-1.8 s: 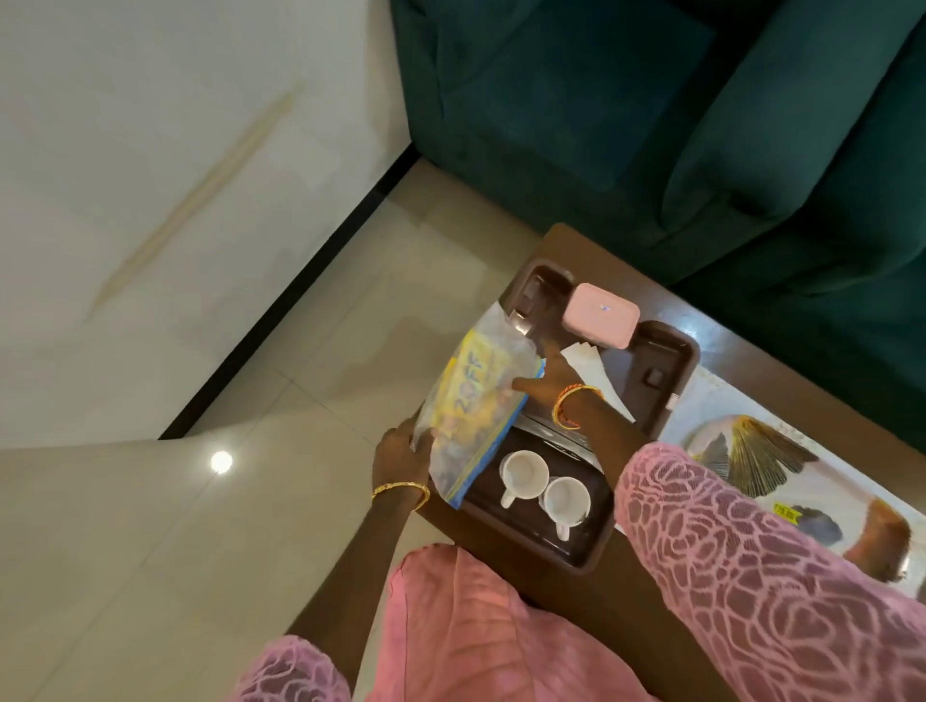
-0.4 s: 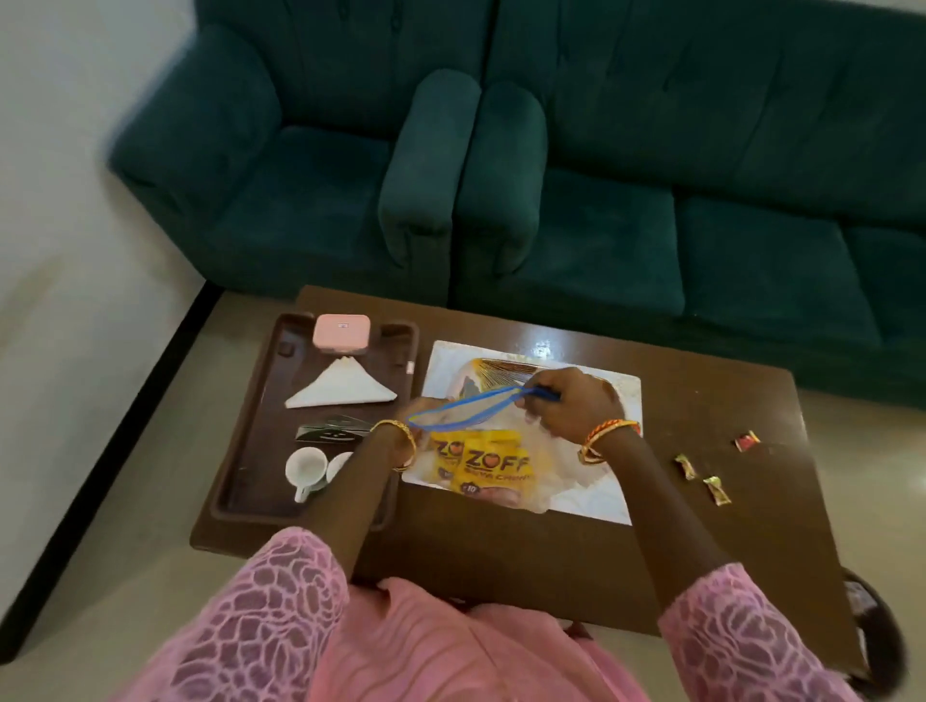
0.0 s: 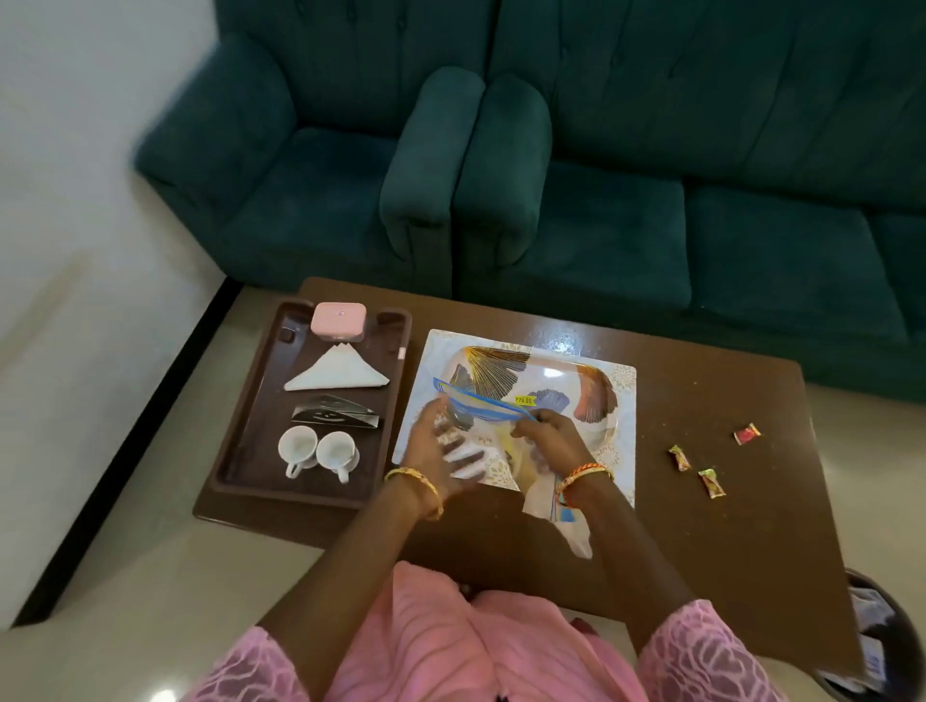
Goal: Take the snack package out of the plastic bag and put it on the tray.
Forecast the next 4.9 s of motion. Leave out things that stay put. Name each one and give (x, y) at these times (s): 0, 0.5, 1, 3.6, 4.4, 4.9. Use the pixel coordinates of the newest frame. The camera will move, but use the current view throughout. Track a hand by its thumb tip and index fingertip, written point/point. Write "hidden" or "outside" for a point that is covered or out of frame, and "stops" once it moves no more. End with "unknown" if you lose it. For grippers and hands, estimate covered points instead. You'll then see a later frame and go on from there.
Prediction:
clear zip bag with blue seal: (518, 456) (471, 451) (479, 469) (539, 443) (513, 471) (484, 483)
yellow Zoff snack packet: (518, 456) (495, 460) (472, 465) (593, 382) stops
yellow Zoff snack packet: (423, 442) (436, 458) (449, 474) (518, 452) (469, 487) (452, 471)
left hand: (449, 394)/(466, 421) (470, 432)/(472, 441) (413, 459)/(406, 455) (501, 402)/(492, 397) (453, 447)/(447, 450) (429, 449)/(421, 450)
right hand: (511, 428)/(510, 431) (498, 446)/(492, 442) (558, 466)/(569, 456) (611, 383)/(620, 384) (481, 477)/(503, 463) (459, 489)/(464, 471)

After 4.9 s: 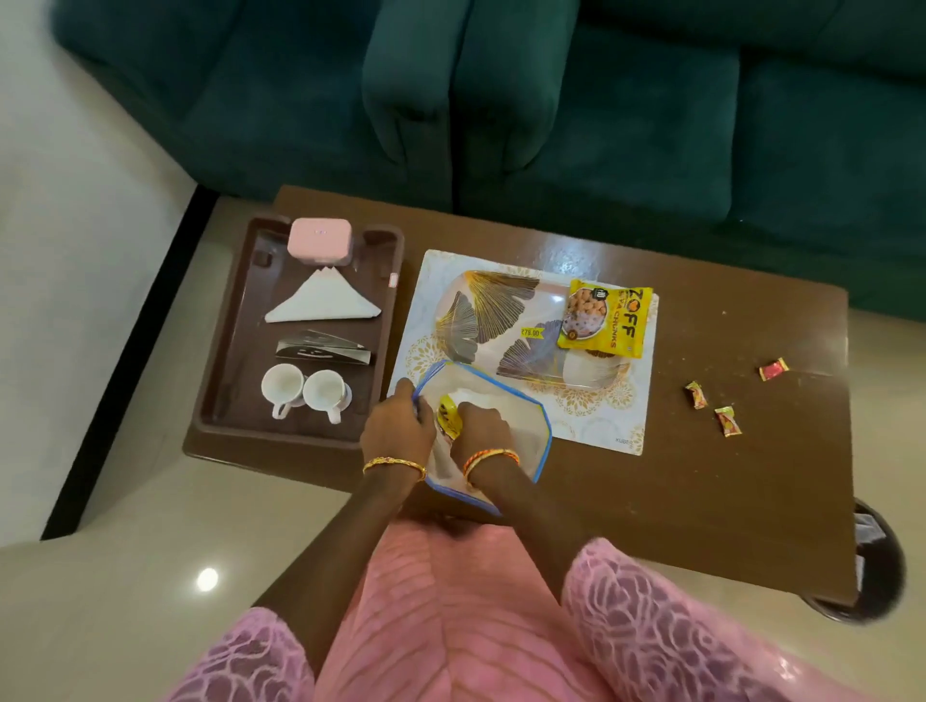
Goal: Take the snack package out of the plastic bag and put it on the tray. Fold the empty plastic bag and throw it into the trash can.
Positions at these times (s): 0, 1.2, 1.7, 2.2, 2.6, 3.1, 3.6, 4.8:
clear zip bag with blue seal: (485, 434) (496, 424) (495, 426) (488, 404) (459, 437) (439, 446) (464, 428) (470, 395)
yellow Zoff snack packet: (450, 417) (591, 359) (602, 361) stops
left hand: (423, 397)/(414, 399) (461, 375)/(455, 377) (470, 373)/(459, 373) (431, 388)/(431, 370) (414, 399)/(424, 400) (383, 368)/(400, 382) (403, 390)/(391, 380) (395, 393)/(392, 378)
right hand: (458, 438)/(463, 418) (605, 356)/(625, 353) (623, 347)/(644, 344) (522, 459)/(554, 388) (496, 435)/(513, 390) (475, 437)/(480, 420) (523, 416)/(515, 422) (542, 441)/(606, 426)

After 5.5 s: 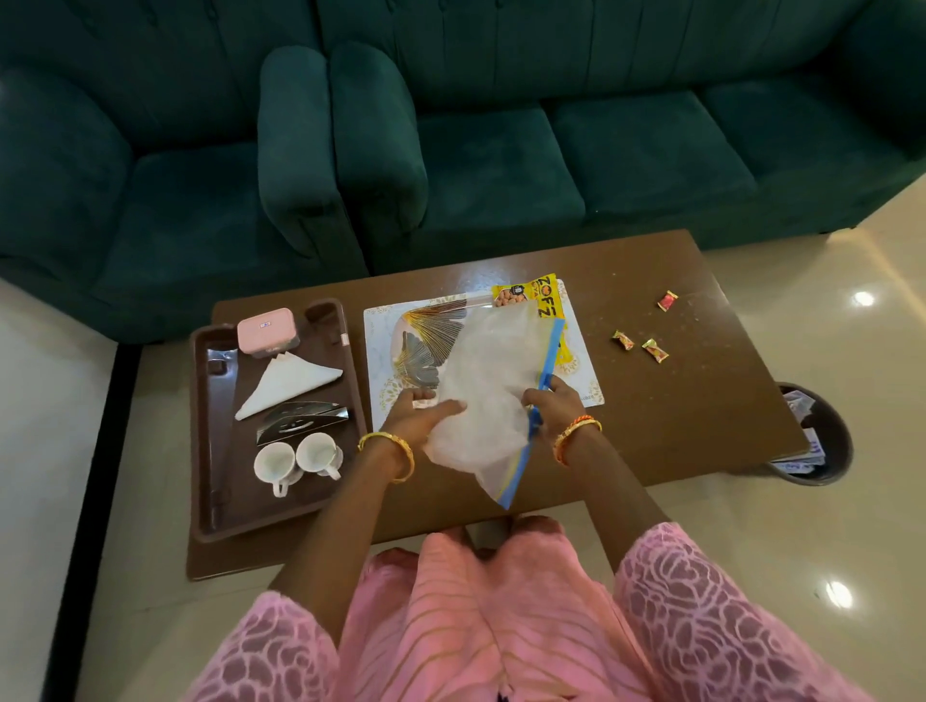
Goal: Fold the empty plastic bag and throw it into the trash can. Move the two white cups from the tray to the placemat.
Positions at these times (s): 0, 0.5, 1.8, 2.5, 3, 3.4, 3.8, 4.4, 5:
clear zip bag with blue seal: (495, 398) (500, 414) (848, 425) (819, 448) (786, 441) (788, 446) (788, 446) (788, 446) hidden
left hand: (465, 405)/(442, 400) (501, 390)/(459, 365) (845, 397)/(831, 393) (809, 432)/(794, 424) (787, 427)/(766, 428) (827, 407)/(817, 405) (754, 395)/(745, 374) (502, 464)/(476, 429) (324, 498)/(314, 500)
right hand: (520, 405)/(519, 381) (516, 392)/(527, 377) (877, 429)/(888, 429) (829, 456)/(849, 467) (812, 442)/(815, 460) (853, 428)/(846, 443) (801, 398)/(803, 402) (562, 439)/(565, 410) (383, 454)/(387, 456)

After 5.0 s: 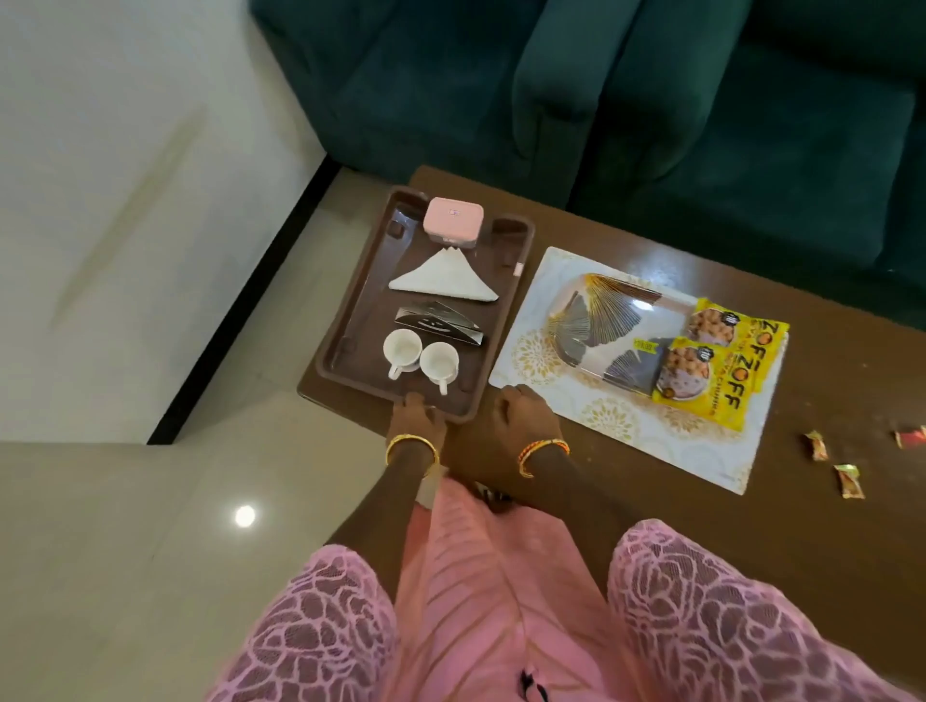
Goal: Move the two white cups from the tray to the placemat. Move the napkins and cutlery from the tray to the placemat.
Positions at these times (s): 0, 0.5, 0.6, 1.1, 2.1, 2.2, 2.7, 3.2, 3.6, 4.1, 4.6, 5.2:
white cup: (402, 347) (405, 354) (405, 357) (437, 330) (629, 324) (639, 325) (660, 324) (666, 327) (673, 329) (678, 322) stops
white cup: (440, 362) (441, 367) (442, 369) (519, 356) (652, 361) (652, 359) (656, 359) (655, 359) (663, 357) stops
left hand: (429, 411)/(419, 405) (403, 358)/(394, 376) (401, 359)/(398, 377) (428, 326)/(423, 345) (631, 301)/(621, 300) (644, 300)/(639, 295) (648, 327)/(631, 316) (645, 351)/(644, 348) (654, 349)/(650, 348) (646, 338)/(635, 336) (523, 312)/(519, 317) (419, 308)/(404, 316)
right hand: (500, 409)/(502, 412) (450, 369)/(464, 366) (450, 367)/(461, 366) (539, 355)/(543, 350) (667, 342)/(679, 346) (665, 318)/(682, 318) (679, 322)/(681, 329) (679, 329)/(683, 331) (691, 328)/(696, 323) (701, 319)/(709, 318) (595, 282)/(596, 291) (438, 286)/(473, 265)

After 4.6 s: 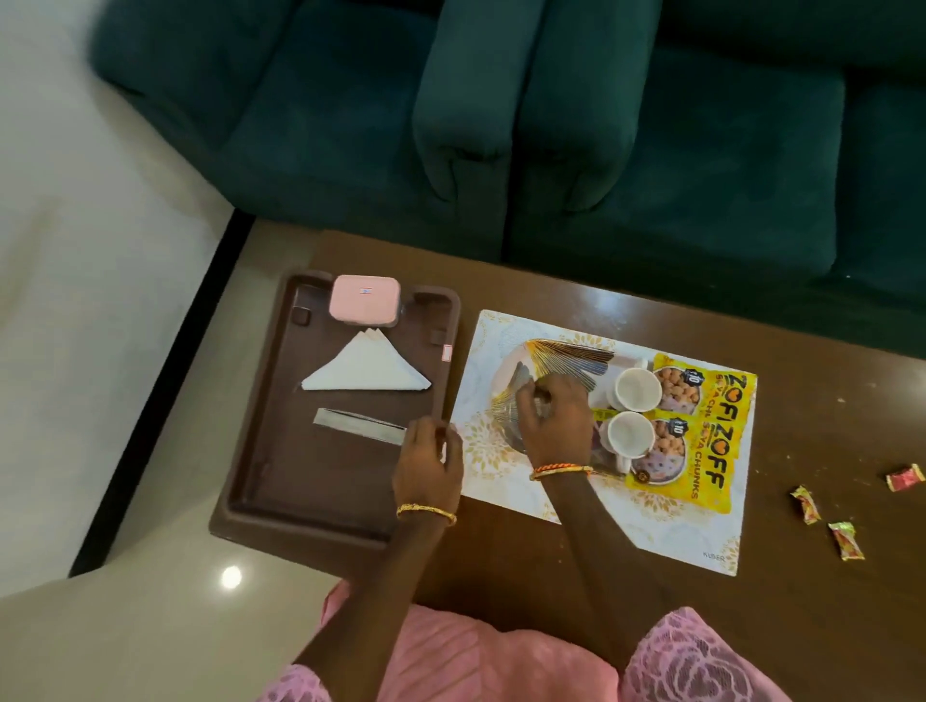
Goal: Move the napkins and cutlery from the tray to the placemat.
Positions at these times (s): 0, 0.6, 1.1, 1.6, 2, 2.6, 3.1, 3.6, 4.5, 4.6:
folded white napkins: (368, 366) (353, 365) (340, 375) (331, 409) (349, 418) (363, 420) (455, 393) (561, 360) (567, 365) (564, 367)
steel napkin holder: (360, 426) (368, 428) (369, 429) (360, 429) (355, 428) (366, 431) (455, 405) (558, 371) (563, 377) (561, 380)
left hand: (450, 427)/(447, 431) (334, 418)/(322, 423) (335, 421)/(325, 431) (322, 432)/(322, 428) (323, 444)/(300, 389) (328, 433)/(343, 407) (417, 399)/(434, 373) (546, 379)/(541, 356) (544, 387)/(537, 361) (531, 392)/(528, 363)
right hand: (529, 383)/(532, 392) (358, 381)/(397, 345) (357, 381)/(381, 365) (362, 424)/(366, 410) (364, 433)/(372, 413) (365, 437)/(374, 416) (473, 413)/(475, 384) (578, 366)/(573, 343) (601, 377)/(592, 348) (602, 378)/(593, 348)

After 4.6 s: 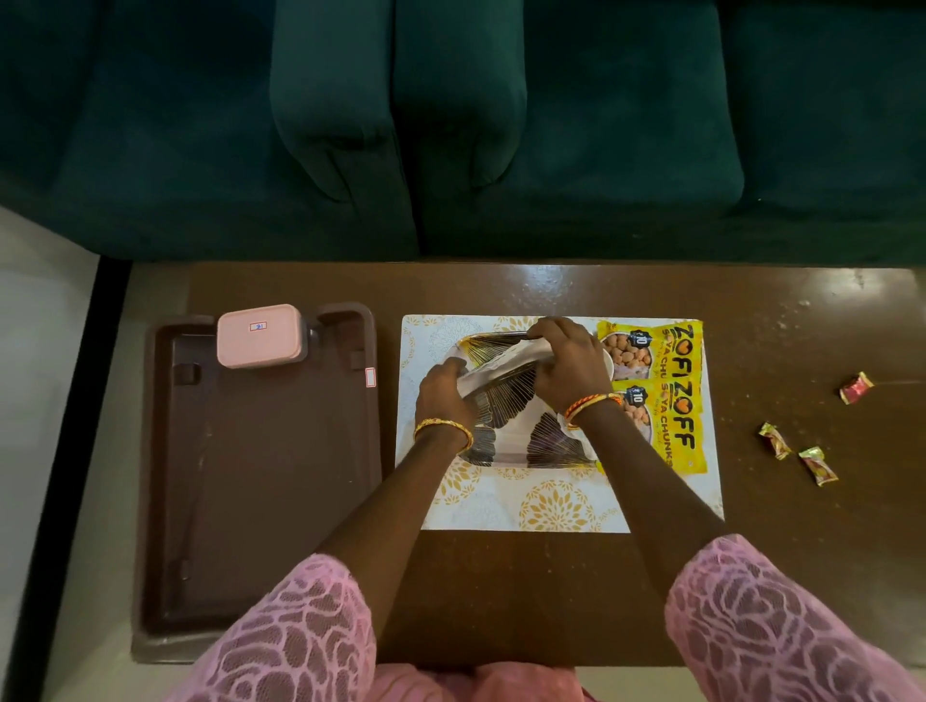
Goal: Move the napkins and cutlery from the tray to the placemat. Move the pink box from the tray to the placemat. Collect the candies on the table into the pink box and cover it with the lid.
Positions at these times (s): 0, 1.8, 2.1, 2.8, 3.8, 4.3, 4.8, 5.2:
pink box lid: (259, 334) hidden (421, 641) outside outside outside stops
small clear plastic box: (269, 343) hidden (432, 582) (701, 626) (776, 561) (773, 534) (784, 533) (782, 532)
yellow-green wrapped candy: (817, 466) (817, 466) (817, 466) (817, 466) (817, 466) (816, 464) (809, 516) (782, 521)

